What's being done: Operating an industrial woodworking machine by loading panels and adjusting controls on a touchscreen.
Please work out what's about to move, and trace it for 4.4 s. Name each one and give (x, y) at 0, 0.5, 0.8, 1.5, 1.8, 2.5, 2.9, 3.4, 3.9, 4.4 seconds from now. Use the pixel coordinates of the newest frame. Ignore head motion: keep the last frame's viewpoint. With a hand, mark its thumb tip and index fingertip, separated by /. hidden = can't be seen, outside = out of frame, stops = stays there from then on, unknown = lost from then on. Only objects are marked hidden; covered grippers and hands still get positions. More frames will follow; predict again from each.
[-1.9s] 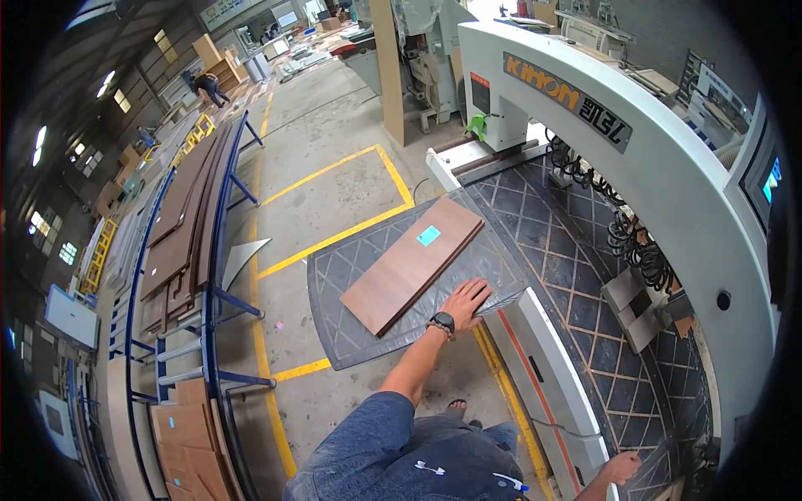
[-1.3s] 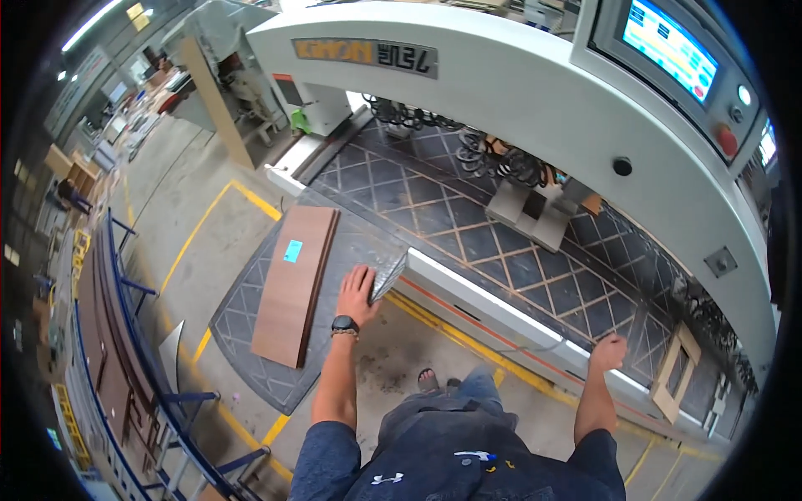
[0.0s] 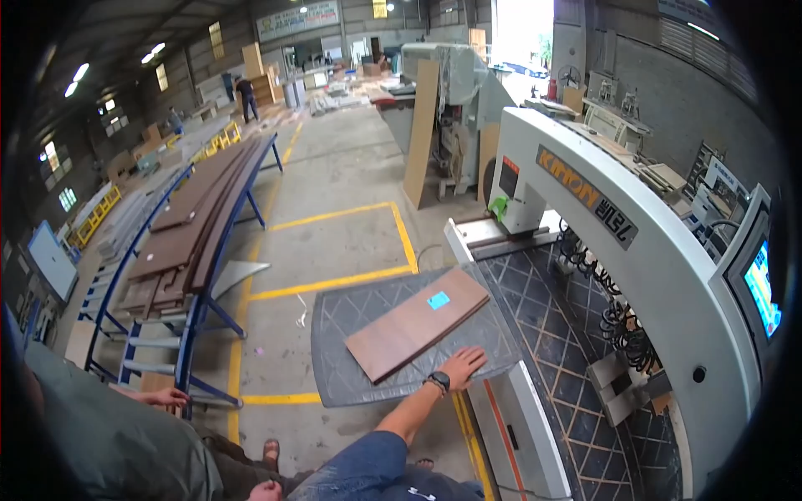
pale wooden frame jig: (617, 387) (617, 387) (617, 387) (617, 387) (617, 387) (617, 387) (617, 387) (591, 382) (535, 345) (534, 352)
brown panel with blue label: (660, 402) (660, 402) (660, 402) (660, 402) (660, 402) (660, 402) (652, 405) (641, 410) (629, 414) (608, 439)
left hand: (470, 383)/(485, 357) (469, 383)/(484, 357) (470, 383)/(486, 357) (463, 382)/(480, 356) (463, 378)/(478, 353) (484, 381)/(482, 358) (599, 422)/(601, 387) (578, 426)/(584, 388) (516, 395)/(524, 357) (560, 473)/(588, 439)
right hand: outside outside outside outside outside outside (608, 498)/(613, 497) (636, 411)/(647, 403) (602, 451)/(629, 444) (595, 475)/(613, 439)

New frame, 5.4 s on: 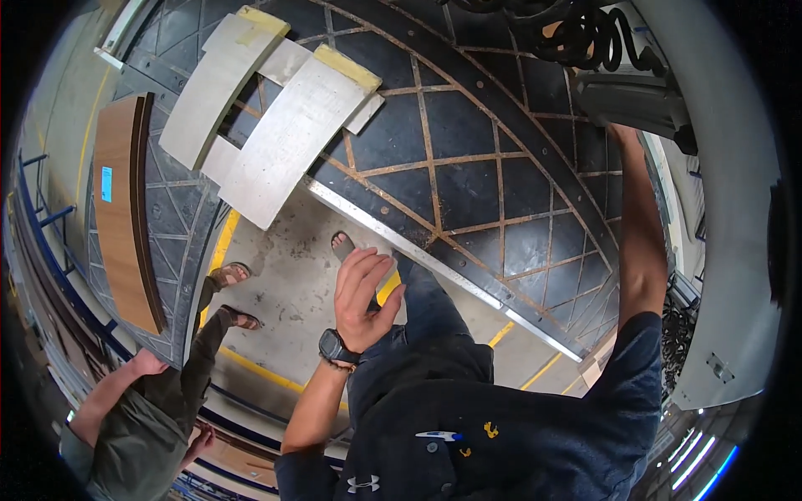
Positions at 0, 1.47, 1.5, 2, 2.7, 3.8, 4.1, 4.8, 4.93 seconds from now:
pale wooden frame jig: (266, 116) (511, 93) (516, 91) (526, 99) (522, 90) stops
left hand: (397, 288)/(392, 262) (534, 152)/(525, 90) (537, 149)/(527, 88) (537, 166)/(529, 87) (321, 176)/(297, 121) (225, 202)/(210, 164) (220, 201)/(207, 166) unknown
right hand: (594, 101)/(600, 82) (537, 244)/(560, 226) (537, 244)/(560, 226) (539, 247)/(562, 229) (597, 284)/(634, 287) (598, 294)/(611, 288) (559, 277)/(571, 279) stops

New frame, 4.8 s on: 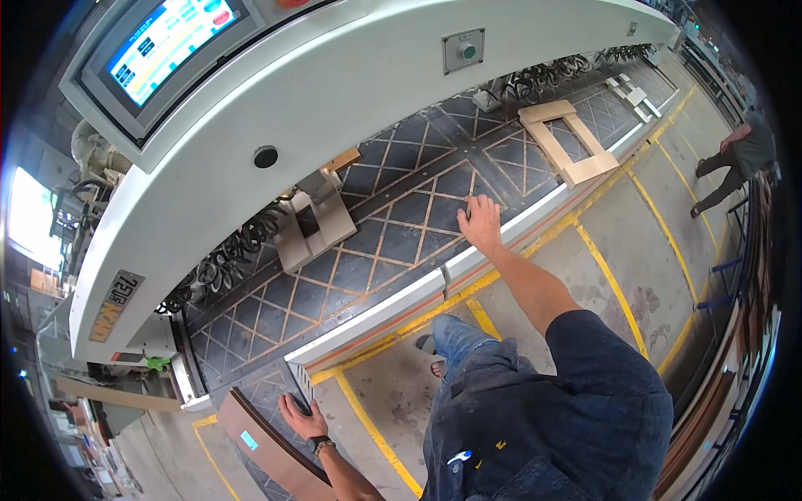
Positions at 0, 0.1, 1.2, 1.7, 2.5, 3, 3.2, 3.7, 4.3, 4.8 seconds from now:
right hand: (462, 211)/(467, 200) (461, 212)/(465, 200) (469, 200)/(473, 188) (467, 190)/(472, 179) (465, 193)/(475, 169) (465, 194)/(478, 164) (467, 188)/(473, 171) stops

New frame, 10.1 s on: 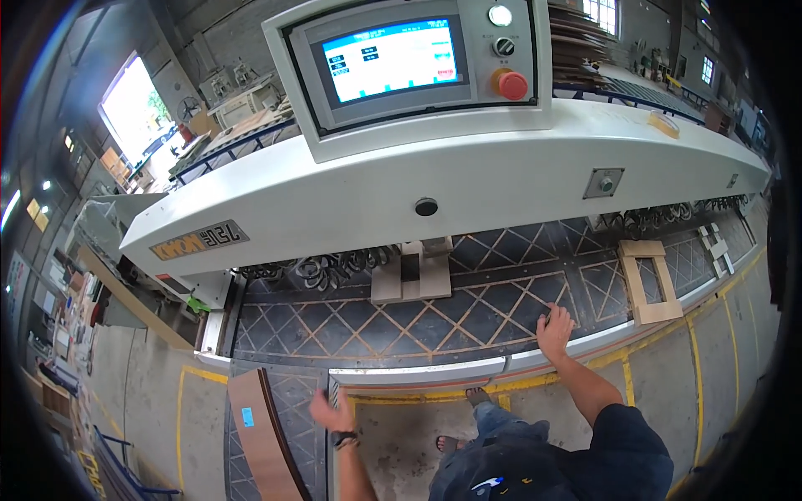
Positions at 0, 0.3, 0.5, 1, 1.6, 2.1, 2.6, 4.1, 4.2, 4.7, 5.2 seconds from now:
pale wooden frame jig: (411, 273) (411, 273) (411, 273) (414, 282) (402, 297) (349, 330) stops
brown panel with blue label: hidden hidden hidden hidden hidden (460, 319) (473, 356) (470, 346) (470, 354) (465, 371) (459, 378)
left hand: (346, 393)/(322, 387) (427, 318)/(393, 306) (457, 296)/(409, 286) (458, 297)/(420, 284) (434, 327)/(404, 311) (462, 358)/(440, 344) (467, 360)/(461, 360) (455, 351)/(451, 348) (451, 343)/(422, 330) (449, 352)/(408, 324) (416, 353)/(404, 334)
right hand: (544, 317)/(551, 305) (544, 317)/(551, 303) (538, 318)/(541, 303) (478, 245)/(478, 226) (470, 255)/(465, 235) (518, 349)/(524, 320) (499, 386)/(501, 363) (507, 398)/(506, 375) (510, 405)/(508, 382) (521, 414)/(516, 394) (518, 417)/(511, 397)

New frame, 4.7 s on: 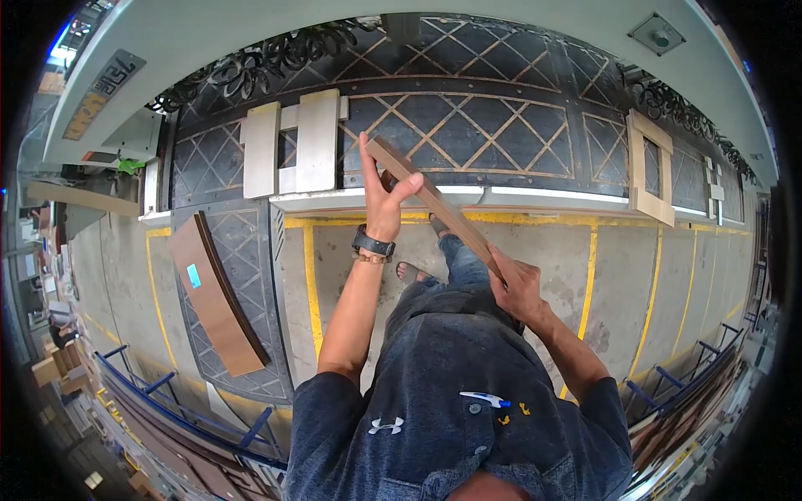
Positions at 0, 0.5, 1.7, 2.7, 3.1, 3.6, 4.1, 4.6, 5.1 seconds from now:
brown panel with blue label: (436, 204) (428, 212) (462, 241) (453, 217) (456, 233) (446, 232) (490, 137) (496, 127) (496, 127)
left hand: (416, 176)/(364, 135) (372, 173)/(358, 148) (370, 175)/(364, 152) (344, 192)/(336, 170) (343, 191)/(338, 184) (353, 166)/(350, 169) (327, 172)/(308, 165) (277, 237)/(245, 233) (284, 238)/(247, 232)
right hand: (495, 270)/(494, 245) (492, 273)/(489, 248) (489, 238)/(480, 252) (484, 198)/(481, 213) (473, 216)/(465, 227) (467, 272)/(457, 221) (497, 173)/(500, 118) (471, 83)/(467, 52) unknown

